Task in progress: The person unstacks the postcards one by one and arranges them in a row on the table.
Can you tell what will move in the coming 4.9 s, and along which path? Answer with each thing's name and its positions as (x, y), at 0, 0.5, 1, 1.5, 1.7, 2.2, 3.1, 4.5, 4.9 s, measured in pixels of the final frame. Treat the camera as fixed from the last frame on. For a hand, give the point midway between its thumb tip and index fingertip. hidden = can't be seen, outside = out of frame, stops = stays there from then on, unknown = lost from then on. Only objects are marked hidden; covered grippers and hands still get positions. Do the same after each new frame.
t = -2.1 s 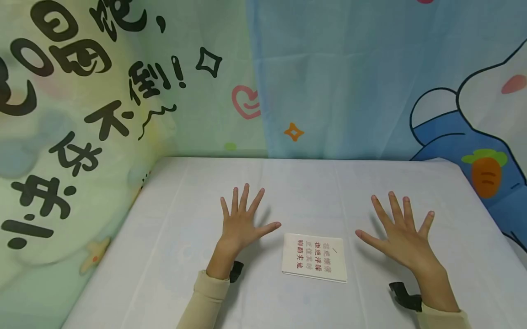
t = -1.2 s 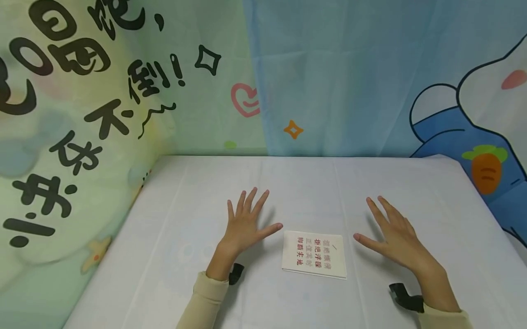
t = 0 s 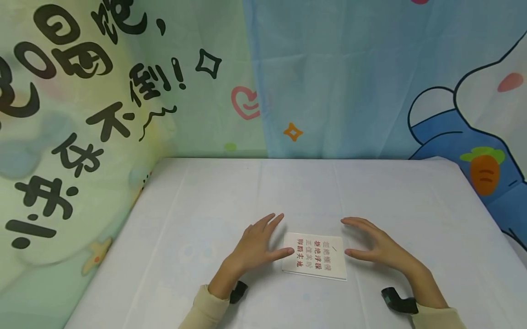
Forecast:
left hand: (297, 229) (296, 245) (295, 251) (296, 251) (296, 251) (297, 250) (297, 250) (298, 244) (299, 242)
right hand: (350, 234) (347, 238) (345, 246) (345, 245) (345, 247) (346, 250) (348, 252) (346, 240) (348, 236)

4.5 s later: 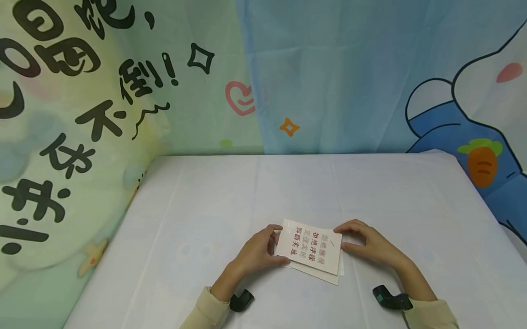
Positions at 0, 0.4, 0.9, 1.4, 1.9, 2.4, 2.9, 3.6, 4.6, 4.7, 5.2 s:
cream postcard with red and outlined characters: (309, 246) (309, 243) (313, 238) (320, 233) (328, 229) (337, 228) (343, 226) (349, 220) (366, 216) (367, 216) (377, 216)
left hand: (295, 241) (297, 239) (299, 235) (304, 232) (311, 229) (319, 228) (326, 226) (331, 222) (346, 219) (348, 218) (356, 218)
right hand: (344, 236) (346, 232) (351, 226) (361, 221) (368, 218) (377, 218) (382, 220) (382, 224) (400, 224) (401, 223) (410, 222)

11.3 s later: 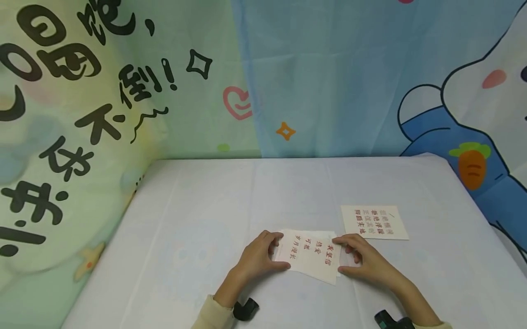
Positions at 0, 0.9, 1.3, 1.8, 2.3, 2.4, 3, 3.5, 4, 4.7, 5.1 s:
pale pink postcard with red characters: (308, 256) (310, 255) (310, 254) (310, 252) (311, 245) (311, 245) (311, 236) (312, 236) (314, 232) (315, 224) (317, 221)
left hand: (295, 248) (297, 248) (297, 246) (296, 242) (295, 241) (295, 240) (295, 234) (297, 234) (298, 230) (300, 226) (302, 224)
right hand: (343, 252) (345, 247) (346, 246) (350, 242) (349, 236) (348, 235) (347, 226) (348, 226) (352, 221) (349, 223) (349, 225)

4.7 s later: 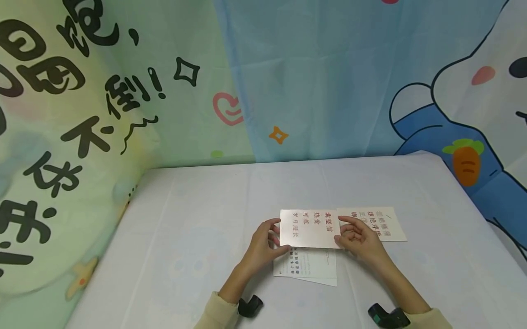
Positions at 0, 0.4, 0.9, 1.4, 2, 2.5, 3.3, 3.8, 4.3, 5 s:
left hand: (295, 231) (297, 228) (298, 227) (296, 228) (296, 228) (296, 227) (293, 237) (289, 249) (290, 258) (290, 260)
right hand: (345, 225) (344, 228) (345, 227) (344, 227) (343, 229) (346, 228) (344, 236) (343, 247) (341, 251) (340, 252)

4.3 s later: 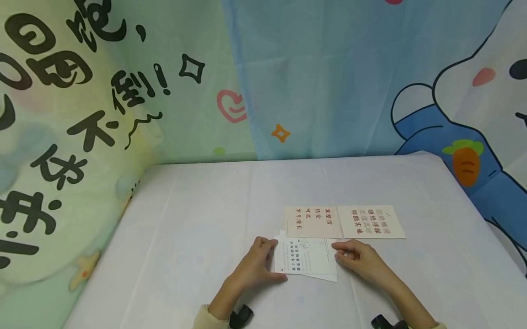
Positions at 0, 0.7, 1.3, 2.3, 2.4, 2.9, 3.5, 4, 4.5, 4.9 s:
white postcard with small dark text: (306, 256) (304, 256) (304, 257) (303, 258) (303, 258) (300, 257) (295, 252) (292, 248) (288, 245) (286, 242)
left hand: (291, 255) (291, 256) (291, 257) (288, 256) (288, 256) (285, 254) (284, 253) (280, 249) (277, 246) (273, 242)
right hand: (342, 248) (340, 249) (340, 250) (341, 254) (340, 253) (337, 252) (332, 253) (327, 247) (322, 243) (319, 239)

